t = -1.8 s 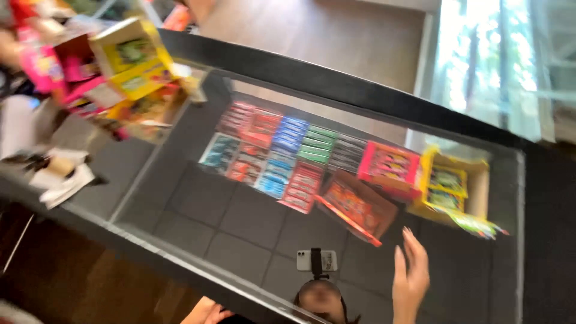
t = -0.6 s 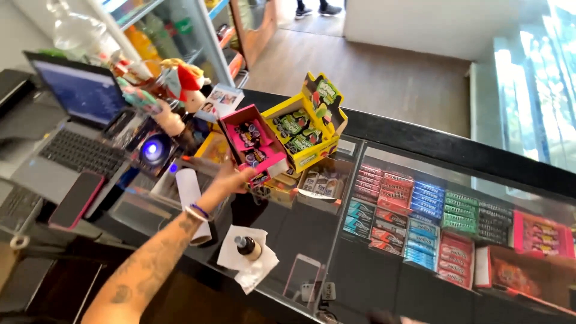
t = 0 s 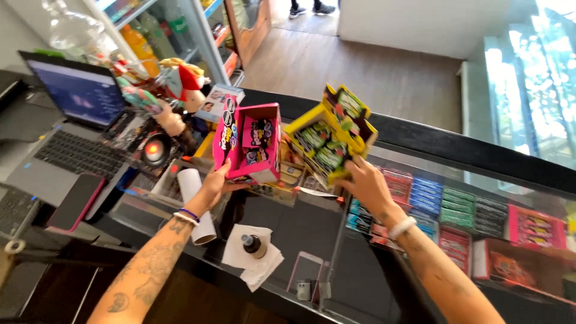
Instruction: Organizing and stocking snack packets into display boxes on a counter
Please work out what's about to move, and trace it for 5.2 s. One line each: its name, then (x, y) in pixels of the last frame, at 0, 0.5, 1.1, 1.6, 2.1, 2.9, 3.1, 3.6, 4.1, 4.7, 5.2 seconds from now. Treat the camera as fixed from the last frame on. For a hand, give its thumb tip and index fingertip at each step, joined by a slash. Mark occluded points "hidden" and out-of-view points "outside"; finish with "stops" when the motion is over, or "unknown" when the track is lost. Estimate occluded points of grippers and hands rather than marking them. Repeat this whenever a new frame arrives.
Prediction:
pink candy display box: (249, 144) (352, 177) (376, 185) stops
yellow candy display box: (328, 138) (488, 274) outside outside outside outside outside outside (535, 322) outside outside
black and yellow snack packet: (331, 155) (331, 155) (331, 155) (331, 155) (331, 155) (331, 155) (331, 155) (331, 155) (331, 155) outside outside
left hand: (231, 155)/(232, 154) (319, 193)/(328, 170) (474, 289)/(469, 237) (488, 286)/(470, 289) (490, 278)/(475, 287) (454, 264)/(454, 260) (459, 265)/(459, 260) (458, 263)/(454, 260) (466, 264)/(461, 262) (465, 261)/(458, 261) (478, 275)/(447, 243)
right hand: (334, 186)/(347, 172) outside/(522, 317) outside outside outside outside outside outside (514, 323)/(502, 282) outside/(512, 298) outside

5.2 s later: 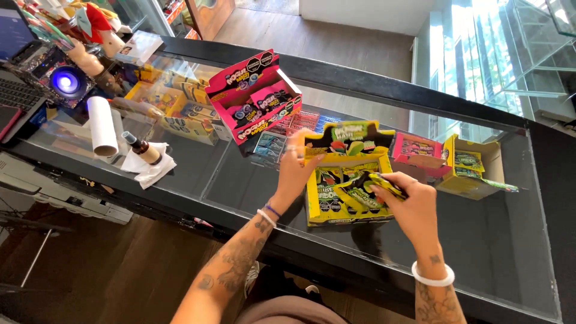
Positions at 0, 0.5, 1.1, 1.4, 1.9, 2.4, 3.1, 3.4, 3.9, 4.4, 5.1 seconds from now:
black and yellow snack packet: (382, 186) (366, 186) (360, 182) (361, 184) (365, 174) (355, 187) (347, 186) (348, 188) (340, 177) (337, 184) (398, 205)
left hand: (318, 155)/(302, 136) (349, 186)/(348, 188) (337, 173)/(331, 173) (342, 175)/(338, 174) (345, 171)/(349, 170) (333, 174)/(348, 170) (333, 167)/(343, 167) (349, 187)/(363, 175) (348, 177)/(352, 162) (351, 182)/(348, 169) (379, 220)/(375, 196)
right hand: (372, 188)/(377, 178) (395, 179)/(396, 173) (382, 193)/(377, 200) (381, 192)/(375, 190) (384, 192)/(384, 184) (346, 225)/(343, 223) (347, 235)/(340, 236) (338, 235)/(337, 239) (347, 228)/(351, 229) (372, 218)/(367, 239) (407, 222)/(394, 228)

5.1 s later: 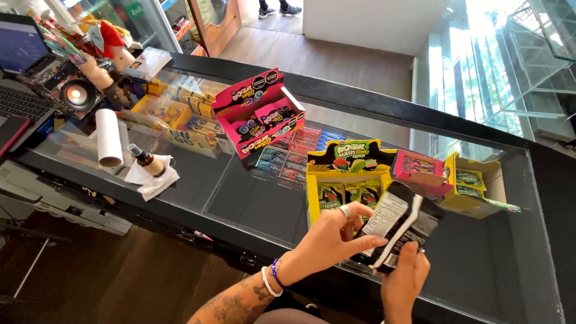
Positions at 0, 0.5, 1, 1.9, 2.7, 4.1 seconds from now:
black and yellow snack packet: (400, 227) (443, 221) (381, 184) (414, 218) (387, 225) (394, 220)
left hand: (381, 241)/(376, 216) (202, 179)/(211, 166) (315, 223)/(319, 204) (371, 240)/(347, 246) (365, 231)/(342, 252) (371, 220)/(349, 244)
right hand: (409, 242)/(395, 248) (435, 214)/(430, 214) (365, 207)/(387, 180) (392, 233)/(422, 214) (376, 266)/(392, 214) (383, 255)/(394, 217)

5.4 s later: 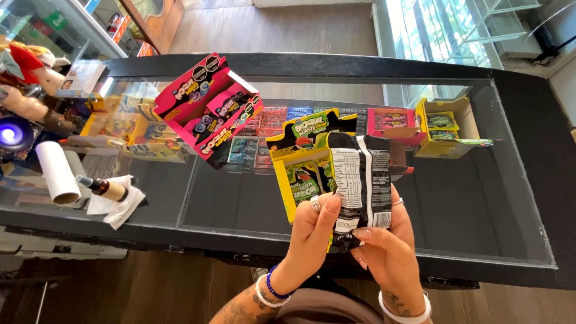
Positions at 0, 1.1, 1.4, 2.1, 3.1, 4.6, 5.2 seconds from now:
black and yellow snack packet: (360, 190) (392, 200) (381, 198) (371, 200) (358, 193) (278, 218) (263, 218)
left hand: (333, 200)/(318, 227) (337, 217)/(336, 223) (330, 213)/(323, 231) (349, 224)/(342, 228) (331, 213)/(308, 234) (247, 219)/(272, 201) (246, 207)/(278, 186)
right hand: (358, 230)/(370, 181) (358, 249)/(387, 208) (352, 240)/(385, 194) (353, 250)/(408, 199) (348, 228)/(366, 186) (284, 249)/(296, 196) (326, 190)/(320, 179)

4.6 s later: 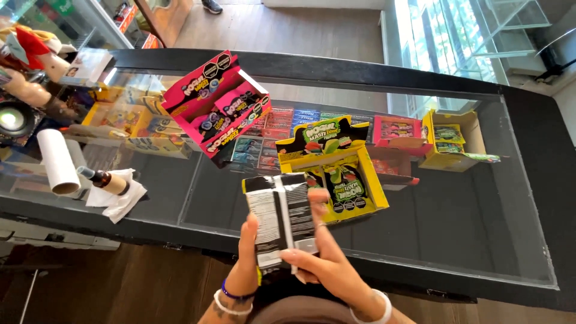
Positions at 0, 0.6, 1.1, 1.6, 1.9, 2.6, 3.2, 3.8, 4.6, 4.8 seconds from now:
yellow candy display box: (333, 173) (333, 173) (320, 178) (352, 168) (342, 159) (372, 162) (378, 161) (369, 171) (379, 163) (378, 159)
black and yellow snack packet: (281, 221) (267, 220) (222, 217) (232, 215) (234, 215) (238, 218) (234, 217) (235, 214) (272, 216) (273, 211)
left hand: (249, 220)/(275, 203) (251, 208)/(285, 188) (206, 204)/(229, 179) (219, 201)/(238, 182) (222, 203)/(245, 189) (225, 202)/(254, 192) (219, 207)/(248, 183) (219, 204)/(249, 180) (248, 202)/(300, 179) (249, 197)/(299, 169)
right hand: (287, 253)/(300, 200) (331, 195)/(325, 184) (325, 233)/(326, 232) (335, 232)/(356, 199) (317, 196)/(325, 201) (415, 162)/(406, 168) (423, 161)/(414, 164) (412, 173)/(406, 180) (425, 162)/(424, 168) (424, 159)/(424, 165)

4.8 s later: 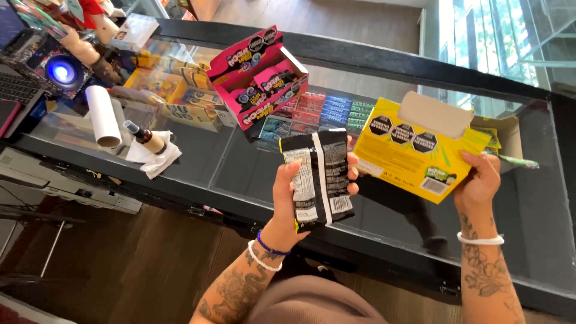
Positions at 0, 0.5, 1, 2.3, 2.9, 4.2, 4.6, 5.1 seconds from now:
yellow candy display box: (419, 148) (414, 155) (414, 154) (359, 190) (361, 187) (346, 177) (342, 176) (333, 172)
black and yellow snack packet: (318, 179) (305, 187) (300, 193) (369, 166) (361, 168) (356, 164) stops
left hand: (298, 162)/(347, 143) (278, 162)/(325, 154) (301, 182)/(313, 169) (359, 146)/(375, 153) (341, 167)/(334, 171) (318, 145)/(321, 123) (301, 199)/(293, 176) (285, 174)/(277, 187)
right hand: (463, 156)/(462, 162) (462, 159)/(458, 167) (462, 159)/(456, 162) (335, 245)/(341, 219) (337, 244)/(342, 220) (300, 242)/(320, 197) (351, 232)/(359, 207) (343, 231)/(347, 210)

